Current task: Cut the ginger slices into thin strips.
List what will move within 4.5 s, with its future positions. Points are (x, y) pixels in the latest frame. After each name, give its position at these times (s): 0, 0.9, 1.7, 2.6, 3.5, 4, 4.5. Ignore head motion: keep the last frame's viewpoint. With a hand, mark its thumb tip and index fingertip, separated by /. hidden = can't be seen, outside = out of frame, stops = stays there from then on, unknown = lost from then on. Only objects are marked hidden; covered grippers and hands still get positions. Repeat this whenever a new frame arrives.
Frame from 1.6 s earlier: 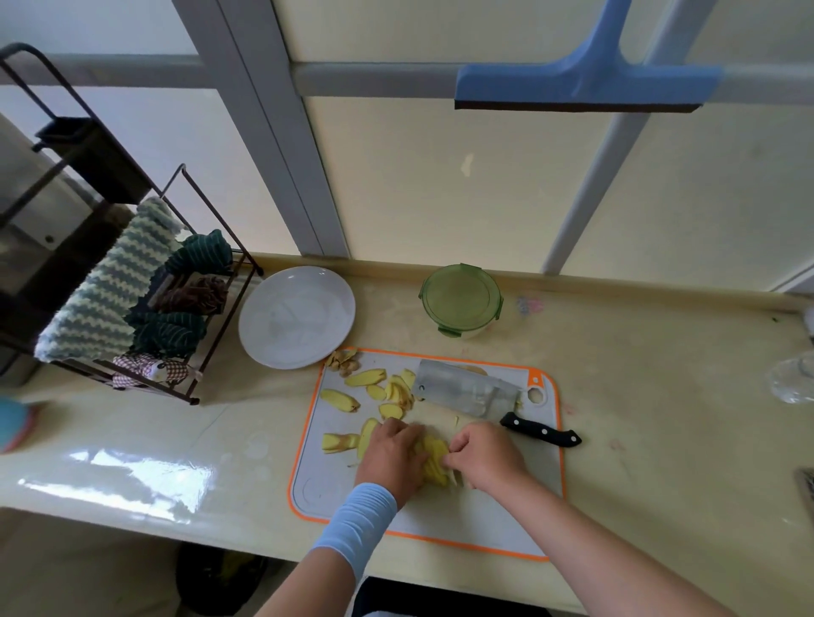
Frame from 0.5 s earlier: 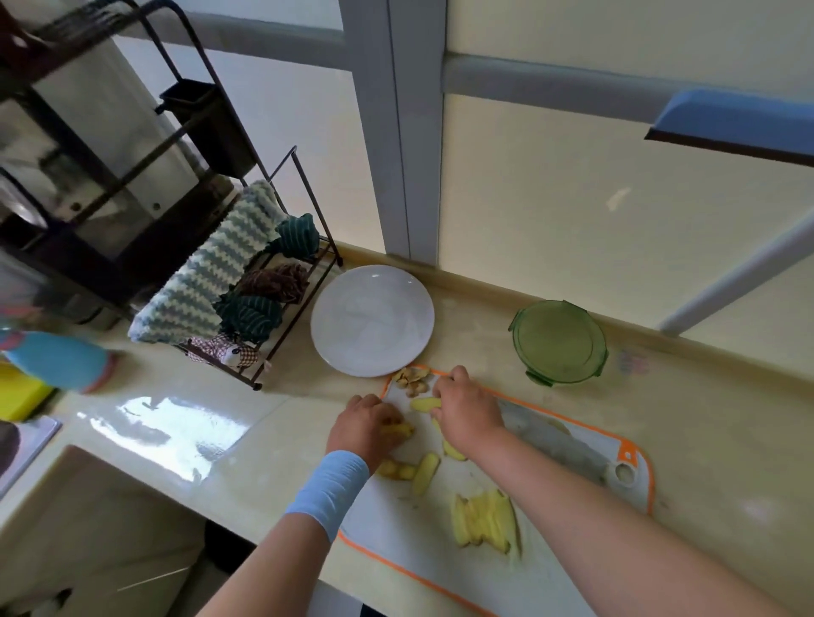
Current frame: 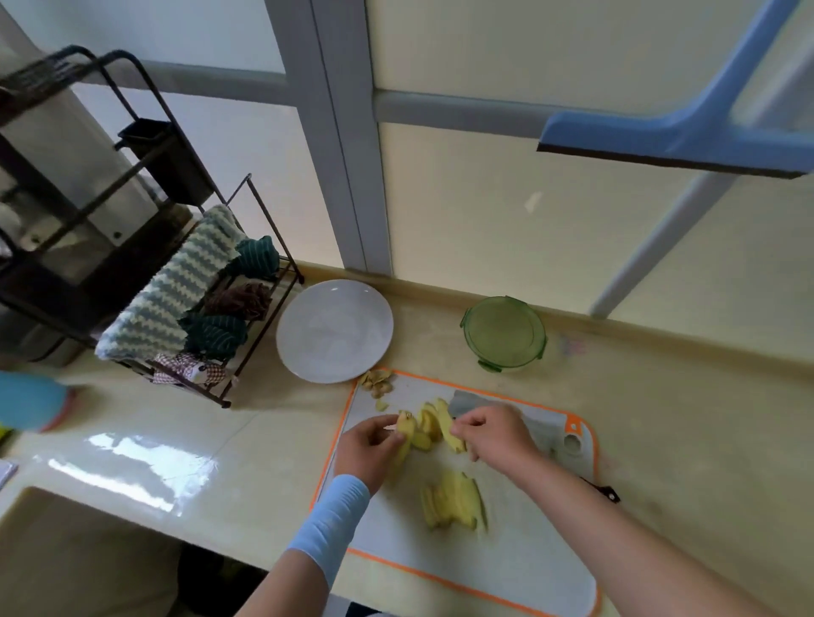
row of overlapping ginger slices: (453, 501) (453, 501) (470, 496) (461, 501) stops
long ginger slice: (452, 435) (482, 472) hidden hidden hidden hidden hidden
long ginger slice: hidden hidden hidden hidden hidden (473, 427) (498, 496)
left hand: (403, 437)/(401, 425) (476, 484)/(469, 475) (481, 514)/(474, 463) (422, 414)/(419, 407) (386, 408)/(387, 397) (433, 417)/(440, 401) (411, 453)/(418, 441)
right hand: (451, 427)/(456, 438) (488, 485)/(488, 495) (492, 498)/(491, 491) (449, 414)/(442, 397) (421, 410)/(407, 405) (478, 432)/(483, 439) (504, 499)/(510, 511)

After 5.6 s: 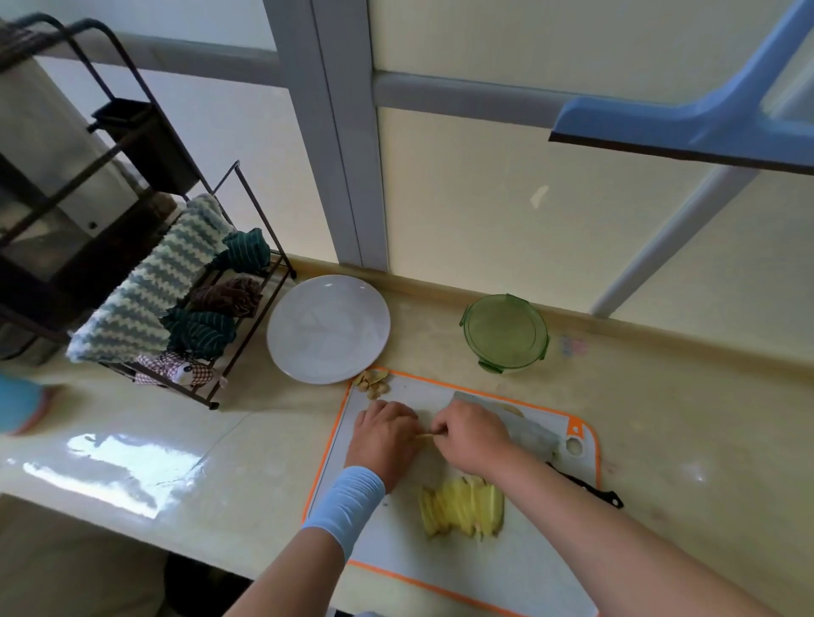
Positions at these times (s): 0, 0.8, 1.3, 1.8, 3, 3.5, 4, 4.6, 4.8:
row of overlapping ginger slices: (462, 508) (486, 503) (483, 501) (454, 509) (454, 509) (454, 509) (475, 504) (471, 502) (467, 503)
long ginger slice: (392, 473) (392, 473) (392, 473) hidden (390, 471) (394, 467) (516, 472) hidden hidden
knobbly ginger slice: (366, 474) (366, 474) (366, 474) (366, 474) (360, 448) (396, 486) (437, 530) hidden hidden
left hand: (423, 441)/(424, 433) (496, 532)/(499, 472) (500, 531)/(498, 478) (426, 459)/(427, 436) (357, 441)/(350, 417) (392, 464)/(389, 449) (463, 515)/(468, 449) (446, 529)/(461, 466) (447, 523)/(461, 468)
right hand: (434, 432)/(433, 436) (518, 515)/(521, 532) (521, 505)/(527, 523) (483, 458)/(475, 463) (396, 473)/(385, 449) (404, 473)/(401, 462) (519, 480)/(523, 490) (520, 509)/(527, 507) (505, 517)/(494, 479)

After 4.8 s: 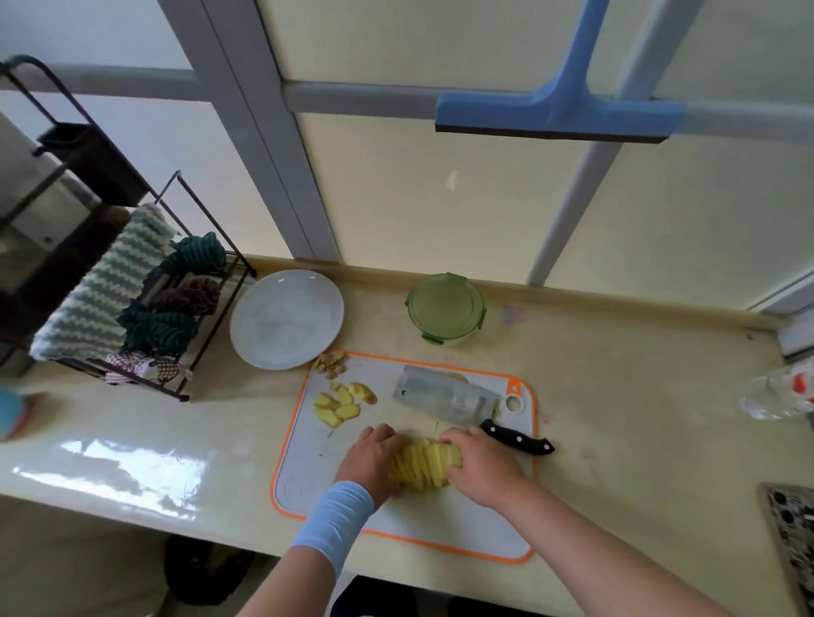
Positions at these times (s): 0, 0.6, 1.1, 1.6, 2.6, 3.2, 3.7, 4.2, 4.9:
cleaver with black handle: (466, 405) (466, 405) (466, 405) (466, 405) (465, 401) (483, 351) (496, 352) (475, 384) (469, 449)
row of overlapping ginger slices: (424, 464) (408, 472) (403, 467) (406, 465) (451, 471) stops
left hand: (398, 480)/(410, 432) (396, 497)/(395, 451) (416, 491)/(403, 441) (428, 481)/(408, 425) (466, 465)/(444, 419) (453, 415)/(499, 363) (451, 430)/(485, 389) (418, 429)/(427, 416) (462, 483)/(461, 481)
right hand: (447, 468)/(439, 438) (428, 493)/(411, 438) (416, 489)/(406, 435) (428, 458)/(430, 419) (508, 449)/(488, 408) (514, 385)/(504, 399) (531, 377)/(525, 387) (502, 400)/(504, 401) (493, 479)/(488, 468)

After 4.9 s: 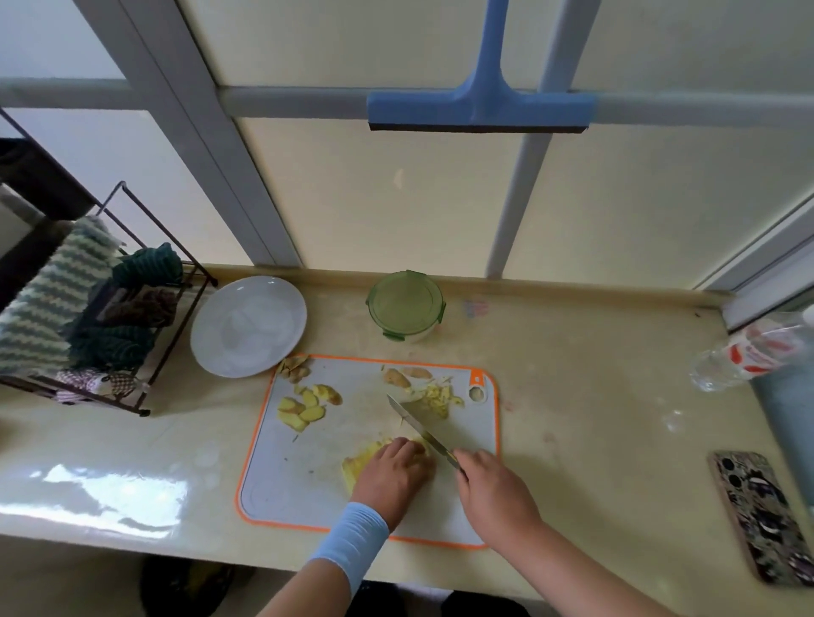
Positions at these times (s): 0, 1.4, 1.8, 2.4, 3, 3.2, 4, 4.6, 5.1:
cleaver with black handle: (435, 441) (436, 436) (424, 430) (424, 445) (434, 436) (431, 429) (431, 388) stops
row of overlapping ginger slices: (375, 461) (375, 461) (375, 461) (375, 461) (403, 455) (398, 459) (383, 467) (349, 476) (310, 459)
left hand: (427, 475)/(427, 473) (413, 484)/(427, 474) (416, 469)/(423, 470) (418, 474)/(433, 462) (403, 489)/(384, 446) (408, 490)/(385, 445) (381, 504)/(363, 446) (375, 487)/(362, 446) (370, 482)/(344, 426)
right hand: (456, 468)/(452, 458) (458, 507)/(453, 475) (441, 459)/(436, 439) (454, 521)/(449, 481) (457, 458)/(450, 444) (450, 450)/(444, 431) (464, 419)/(450, 404) (394, 486)/(377, 438) (375, 467)/(366, 409)

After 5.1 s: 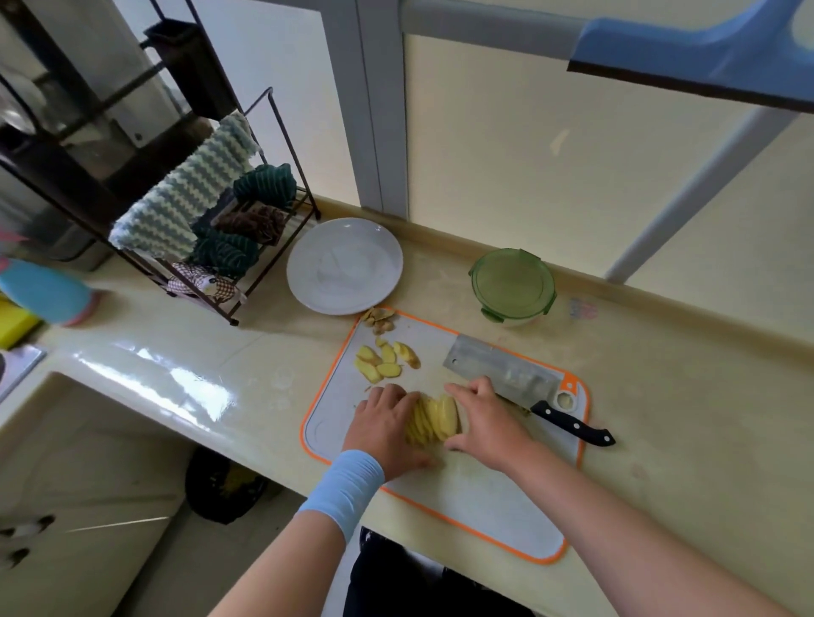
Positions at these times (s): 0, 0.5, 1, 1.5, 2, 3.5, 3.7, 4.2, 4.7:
row of overlapping ginger slices: (431, 420) (432, 420) (417, 432) (413, 435) (400, 439) (438, 428) (440, 428) (445, 429) (443, 440)
left hand: (436, 456)/(419, 391) (437, 444)/(426, 392) (408, 460)/(401, 395) (406, 468)/(397, 405) (397, 456)/(385, 458) (449, 454)/(427, 403) (451, 451)/(427, 398) (459, 441)/(445, 402) (436, 479)/(439, 419)
right hand: (443, 443)/(445, 382) (439, 444)/(432, 387) (438, 457)/(419, 391) (418, 458)/(408, 392) (393, 457)/(382, 414) (445, 456)/(443, 404) (451, 455)/(448, 394) (457, 451)/(447, 400) (468, 478)/(456, 416)

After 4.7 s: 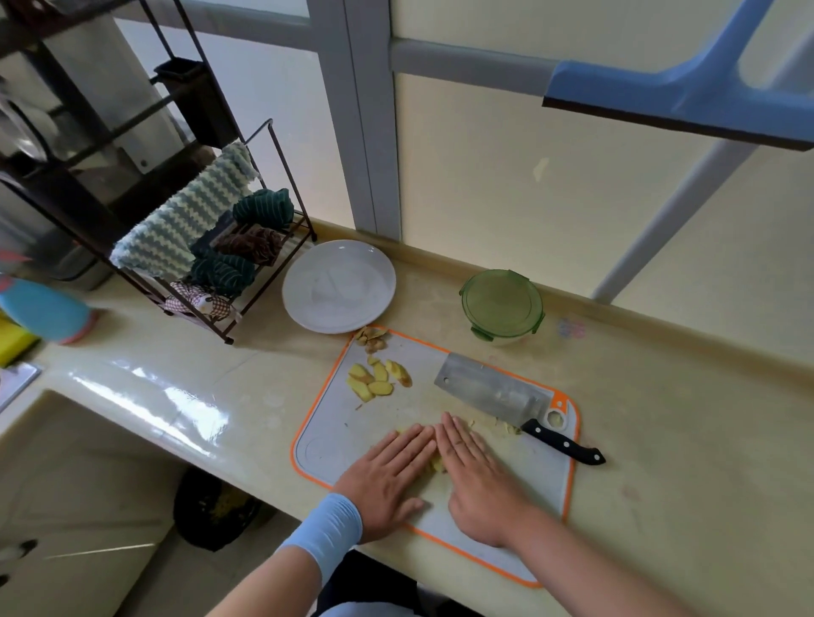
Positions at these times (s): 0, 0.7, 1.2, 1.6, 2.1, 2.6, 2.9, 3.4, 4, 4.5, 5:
cleaver with black handle: (509, 402) (509, 402) (509, 402) (509, 402) (509, 402) (508, 400) (507, 390) (478, 406) (467, 406) (474, 437) (462, 440)
row of overlapping ginger slices: (434, 459) (409, 457) (407, 459) (413, 462) (431, 453) (431, 453) (431, 453) (431, 453) (431, 453) (410, 449) (402, 447)
small heap of loose ginger slices: (378, 378) (378, 378) (378, 378) (378, 378) (378, 378) (378, 378) (378, 378) (375, 367) (361, 363) (362, 375) (362, 375)
left hand: (426, 498)/(430, 437) (392, 483)/(399, 430) (391, 481)/(399, 429) (400, 493)/(402, 433) (408, 462)/(417, 419) (453, 438)/(460, 421) (433, 436)/(439, 425) (404, 412)/(416, 391) (375, 381)/(378, 376) (453, 470)/(462, 462) (449, 464)/(455, 465)
right hand: (458, 498)/(447, 435) (421, 497)/(417, 434) (410, 481)/(415, 428) (411, 478)/(419, 420) (478, 440)/(470, 401) (559, 472)/(545, 422) (536, 412)/(532, 399) (497, 434)/(495, 425) (486, 429)/(487, 414) (491, 473)/(491, 453) (487, 512)/(485, 474)

